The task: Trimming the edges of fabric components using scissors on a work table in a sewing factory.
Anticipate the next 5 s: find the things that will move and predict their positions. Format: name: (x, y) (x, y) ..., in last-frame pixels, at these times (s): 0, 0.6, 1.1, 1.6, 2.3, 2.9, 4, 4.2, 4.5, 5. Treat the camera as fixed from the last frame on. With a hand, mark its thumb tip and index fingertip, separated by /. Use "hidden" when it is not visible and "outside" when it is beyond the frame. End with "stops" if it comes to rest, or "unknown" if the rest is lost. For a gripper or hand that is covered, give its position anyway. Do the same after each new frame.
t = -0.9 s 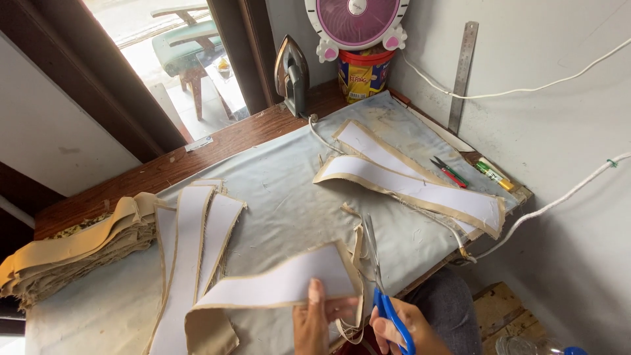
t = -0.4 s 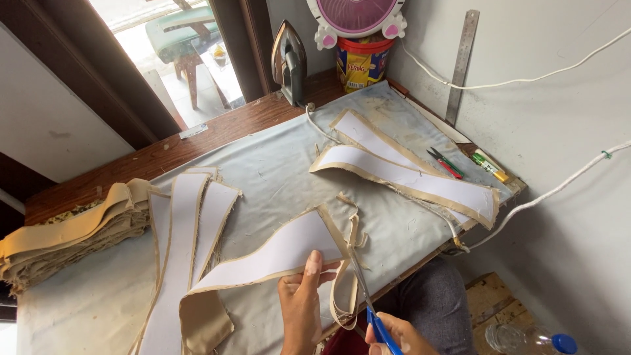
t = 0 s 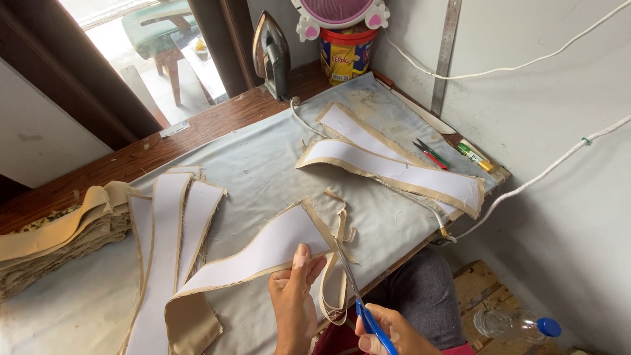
white and beige fabric collar piece: (246, 264) (251, 266) (250, 267) (251, 267) (248, 269) (253, 275) (260, 278) stops
left hand: (303, 248)/(317, 249) (311, 254)/(326, 275) (309, 255)/(327, 273) (307, 256)/(330, 274) (309, 258)/(328, 269) (317, 265)/(332, 268) (327, 274)/(339, 277) (329, 275)/(341, 277) (328, 275)/(338, 271) (325, 275)/(338, 277)
right hand: (354, 333)/(362, 334) (354, 333)/(361, 333) (356, 336)/(363, 337) (356, 337)/(372, 339) (345, 327)/(366, 329) (347, 324)/(360, 326) (349, 322)/(356, 324) (349, 319)/(358, 321) (346, 317)/(363, 327) (344, 323)/(369, 331)

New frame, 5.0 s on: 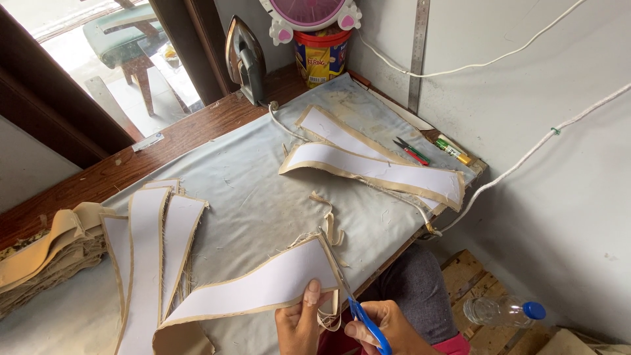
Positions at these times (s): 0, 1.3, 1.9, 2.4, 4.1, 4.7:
blue-handled scissors: (351, 298) (349, 313) (351, 314) (384, 297) (417, 306) (407, 306)
white and beige fabric collar piece: (249, 292) (213, 267) (213, 266) (168, 268) (60, 151) (110, 243)
left hand: (317, 283)/(330, 283) (266, 254)/(291, 259) (265, 253)/(290, 259) (286, 226)/(288, 226) (26, 156)/(1, 142) (163, 254)/(168, 244)
right hand: (340, 329)/(366, 335) (353, 344)/(375, 345) (353, 344)/(377, 345) (383, 324)/(395, 333) (412, 329)/(414, 334) (398, 332)/(421, 351)

